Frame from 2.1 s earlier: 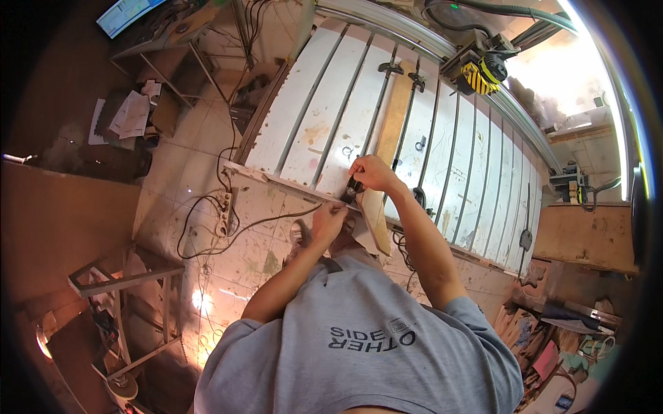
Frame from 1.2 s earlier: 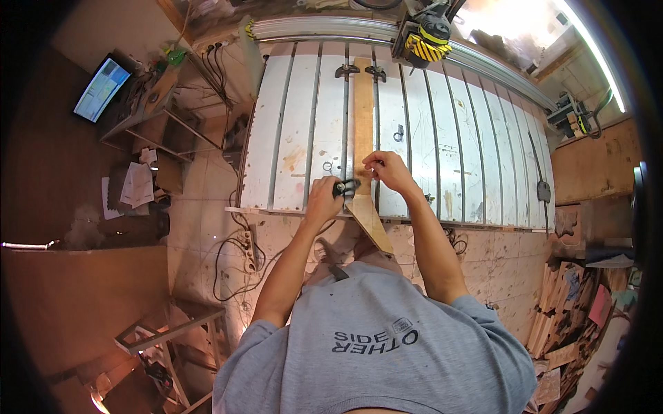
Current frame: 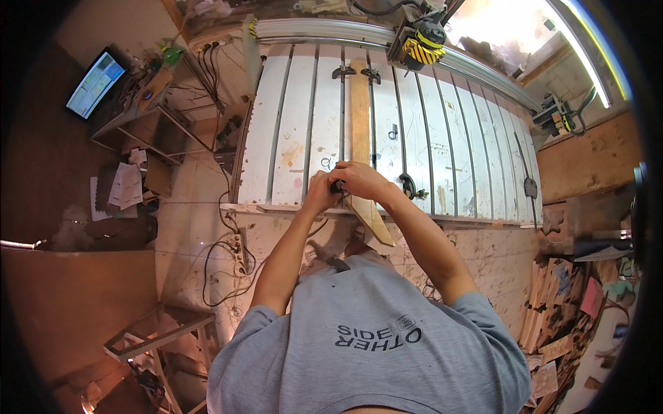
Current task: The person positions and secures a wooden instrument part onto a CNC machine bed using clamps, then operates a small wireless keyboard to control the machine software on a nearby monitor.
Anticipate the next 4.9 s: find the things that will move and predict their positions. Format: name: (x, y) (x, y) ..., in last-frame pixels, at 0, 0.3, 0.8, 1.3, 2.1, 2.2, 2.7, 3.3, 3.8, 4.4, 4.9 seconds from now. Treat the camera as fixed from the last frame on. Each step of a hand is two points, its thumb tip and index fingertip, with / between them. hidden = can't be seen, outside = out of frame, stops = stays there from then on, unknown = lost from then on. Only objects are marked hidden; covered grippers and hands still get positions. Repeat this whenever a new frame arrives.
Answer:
right hand: (344, 188)/(334, 182) (342, 186)/(341, 184) (342, 186)/(342, 185) (343, 178)/(343, 175) (341, 177)/(348, 176) (340, 179)/(345, 177) (338, 180)/(345, 179) (340, 184)/(339, 180) (339, 185)/(341, 180) (338, 184)/(339, 179) (340, 190)/(334, 179)

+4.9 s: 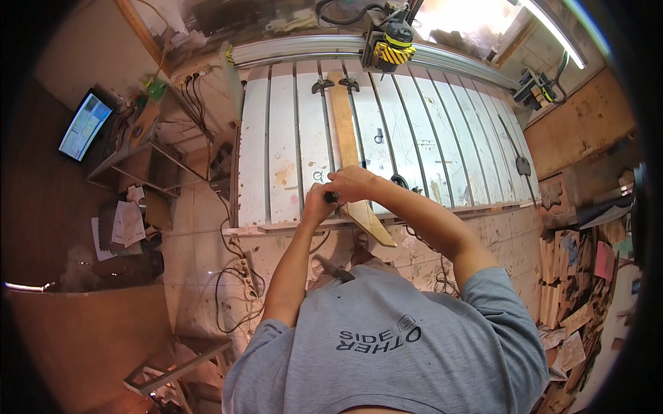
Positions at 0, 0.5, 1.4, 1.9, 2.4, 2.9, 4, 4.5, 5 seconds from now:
black hold-down clamp: (400, 183) (400, 183) (400, 183) (403, 188) (406, 202) (400, 229) (385, 222) (380, 218) (378, 218)
left hand: (337, 200)/(334, 190) (338, 201)/(335, 189) (338, 200)/(332, 187) (314, 214)/(315, 203) (343, 265)/(342, 257) (377, 246)/(369, 234) (383, 233)/(374, 225) (375, 230)/(369, 225) (374, 229)/(367, 224)
right hand: (337, 200)/(329, 190) (334, 195)/(333, 188) (333, 192)/(340, 188) (412, 203)/(402, 186) (408, 201)/(397, 199) (399, 221)/(388, 223) (383, 215)/(380, 209) (379, 214)/(380, 208) (374, 216)/(374, 209)

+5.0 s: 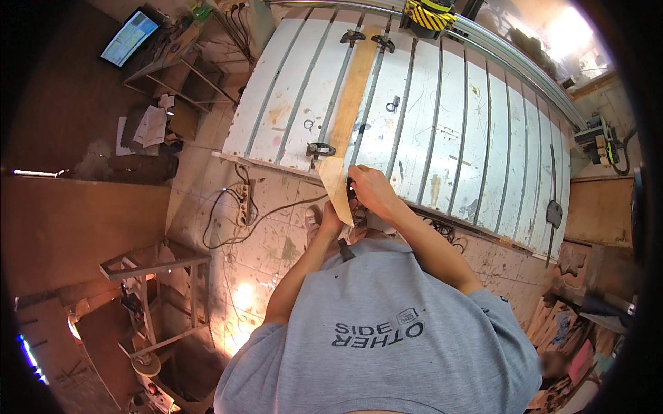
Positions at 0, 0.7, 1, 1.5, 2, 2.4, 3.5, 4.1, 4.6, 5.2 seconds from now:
black hold-down clamp: (351, 188) (349, 181) (352, 178) (353, 172) (351, 170) (357, 153) (356, 150) (354, 148) stops
left hand: (354, 199)/(352, 191) (349, 196)/(344, 186) (349, 196)/(346, 190) (301, 187)/(302, 182) (337, 151)/(346, 149) (342, 152)/(351, 145) (349, 160)/(351, 145) stops
right hand: (354, 184)/(356, 177) (352, 180)/(353, 175) (358, 174)/(356, 168) (360, 165)/(360, 155) (350, 172)/(355, 157) (361, 156)/(363, 146) (357, 154)/(357, 145) (355, 151)/(357, 142) (361, 154)/(352, 147) (355, 156)/(351, 148)

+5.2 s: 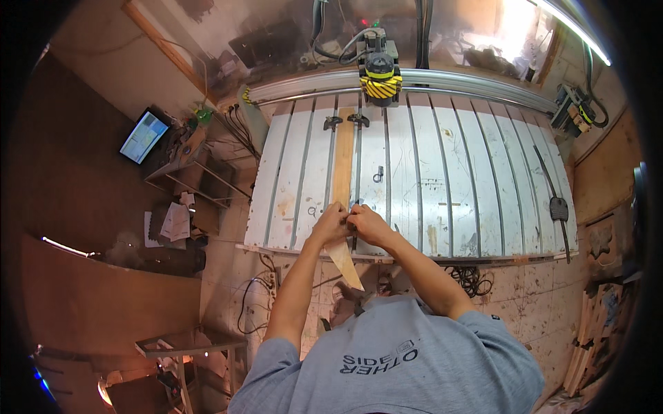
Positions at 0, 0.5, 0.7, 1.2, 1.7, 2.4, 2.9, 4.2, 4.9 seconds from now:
black hold-down clamp: (350, 225) (348, 222) (354, 218) (355, 219) (355, 222) (355, 222) (361, 226) (366, 226) (359, 223)
right hand: (355, 230)/(351, 224) (350, 230)/(352, 223) (354, 226)/(359, 219) (359, 224)/(363, 219) (358, 225)/(364, 219) (358, 225)/(353, 218) (367, 231)/(360, 222) (368, 241)/(376, 231) (358, 232)/(367, 225)

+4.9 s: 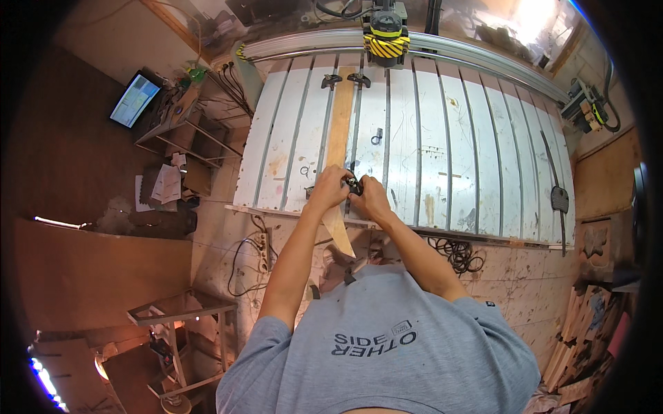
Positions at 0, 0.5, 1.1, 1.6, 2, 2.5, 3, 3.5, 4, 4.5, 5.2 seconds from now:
left hand: (344, 186)/(349, 176) (340, 183)/(347, 166) (340, 184)/(346, 168) (343, 183)/(347, 167) (345, 184)/(349, 167) (347, 183)/(348, 168) (337, 171)/(349, 167) (340, 168)/(349, 168) (343, 168)/(355, 170) (347, 174)/(358, 169) (344, 182)/(352, 175)
right hand: (352, 195)/(362, 189) (358, 193)/(362, 188) (355, 188)/(349, 179) (354, 180)/(352, 174) (355, 171)/(356, 168) (353, 176)/(353, 174) (356, 180)/(349, 178) (351, 184)/(360, 180) (363, 184)/(366, 181) (365, 186)/(362, 179) (358, 186)/(361, 175)

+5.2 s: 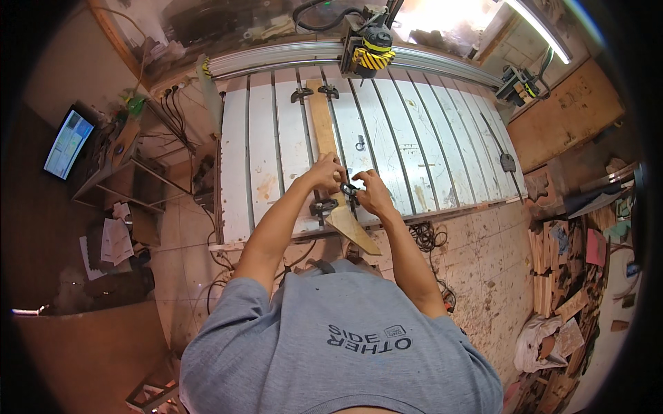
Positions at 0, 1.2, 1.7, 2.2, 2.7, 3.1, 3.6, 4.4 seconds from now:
left hand: (336, 191)/(341, 183) (347, 207)/(348, 189) (351, 208)/(355, 195) (352, 205)/(351, 196) (348, 204)/(345, 193) (349, 205)/(352, 185) (338, 198)/(348, 186) (284, 209)/(292, 193)
right hand: (356, 191)/(355, 181) (362, 204)/(356, 193) (358, 200)/(355, 194) (362, 199)/(357, 193) (348, 191)/(357, 201) (355, 196)/(349, 191) (351, 190)/(353, 190) (352, 190)/(357, 199)

